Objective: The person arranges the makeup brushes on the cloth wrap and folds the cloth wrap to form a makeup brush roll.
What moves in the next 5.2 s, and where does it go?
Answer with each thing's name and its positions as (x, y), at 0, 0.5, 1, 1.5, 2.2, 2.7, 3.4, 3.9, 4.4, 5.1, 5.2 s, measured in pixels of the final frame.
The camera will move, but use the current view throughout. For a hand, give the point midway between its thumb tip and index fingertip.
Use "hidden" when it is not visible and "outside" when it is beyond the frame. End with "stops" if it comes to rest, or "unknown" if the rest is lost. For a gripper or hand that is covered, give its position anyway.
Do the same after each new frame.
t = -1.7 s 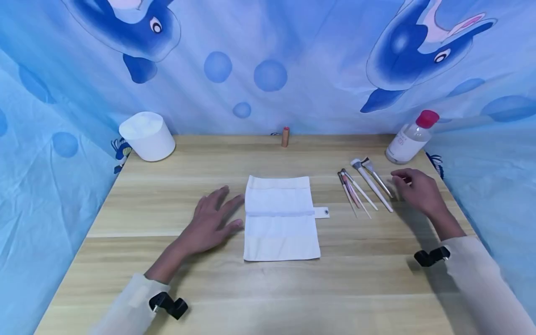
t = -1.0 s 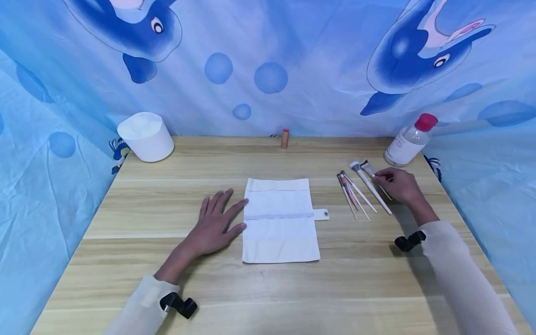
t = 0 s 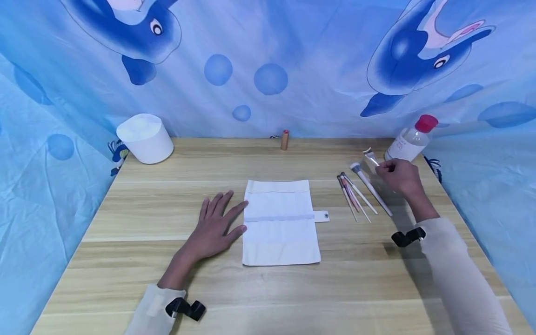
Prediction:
silver flat makeup brush: (379, 167) (376, 166) (373, 164) (367, 161) (355, 160) (349, 160) (339, 162) (333, 164) (324, 166) (312, 165) (310, 165)
right hand: (377, 170) (372, 165) (369, 163) (362, 157) (351, 157) (345, 158) (335, 159) (329, 162) (319, 163) (307, 163) (305, 163)

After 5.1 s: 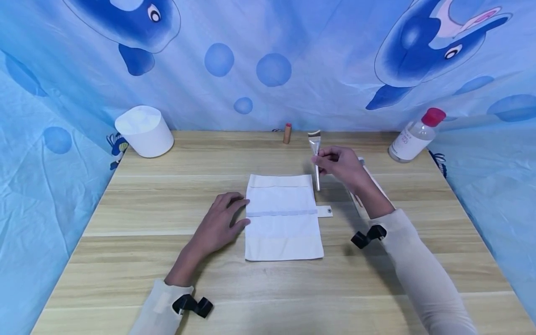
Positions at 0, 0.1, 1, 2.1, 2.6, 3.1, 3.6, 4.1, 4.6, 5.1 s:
silver flat makeup brush: (317, 160) (314, 160) (297, 163) (280, 167) (272, 173) (266, 176) (262, 179) (260, 183) (259, 185) (258, 188)
right hand: (310, 158) (308, 158) (291, 161) (274, 166) (266, 171) (260, 175) (256, 178) (253, 182) stops

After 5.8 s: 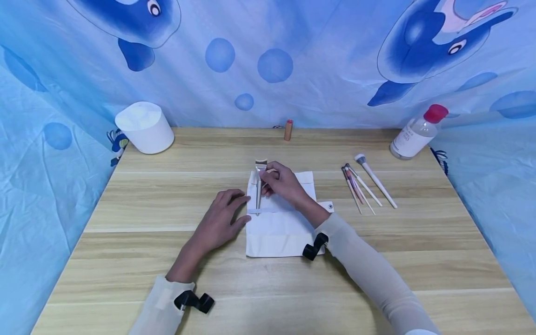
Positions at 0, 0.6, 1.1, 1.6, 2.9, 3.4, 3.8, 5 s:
silver flat makeup brush: (259, 186) (258, 192) (257, 199) (257, 205) (256, 217) stops
right hand: (255, 173) (254, 176) (254, 181) (253, 185) (254, 197) (255, 203) (258, 199) (346, 155)

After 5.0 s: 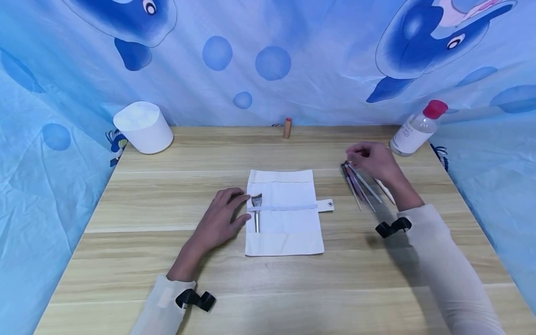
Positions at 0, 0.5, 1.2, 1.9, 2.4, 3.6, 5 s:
large white makeup brush: (379, 183) (379, 183) (375, 180) (364, 168) (332, 160) (280, 166) (268, 182)
right hand: (345, 153) (371, 160) (365, 170) (356, 153) (325, 144) (275, 152) (264, 170)

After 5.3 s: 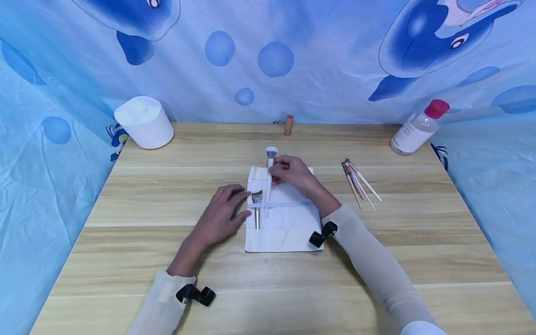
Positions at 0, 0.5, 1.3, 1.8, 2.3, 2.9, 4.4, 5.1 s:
large white makeup brush: (269, 181) (269, 182) (269, 196) (270, 204) (270, 208) (270, 213) stops
right hand: (264, 167) (265, 161) (264, 175) (265, 185) (266, 187) (271, 190) (330, 157) (358, 165)

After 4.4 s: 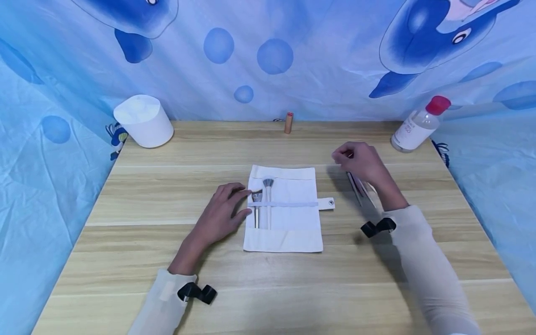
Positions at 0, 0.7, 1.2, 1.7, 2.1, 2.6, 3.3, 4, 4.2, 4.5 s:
thin white makeup brush: (365, 178) (365, 178) (365, 177) (368, 175) (364, 165) (352, 156) (329, 155) (298, 167) (294, 169) (290, 173)
right hand: (330, 155) (359, 163) (360, 171) (362, 171) (358, 155) (347, 144) (325, 142) (295, 158) (291, 160) (287, 165)

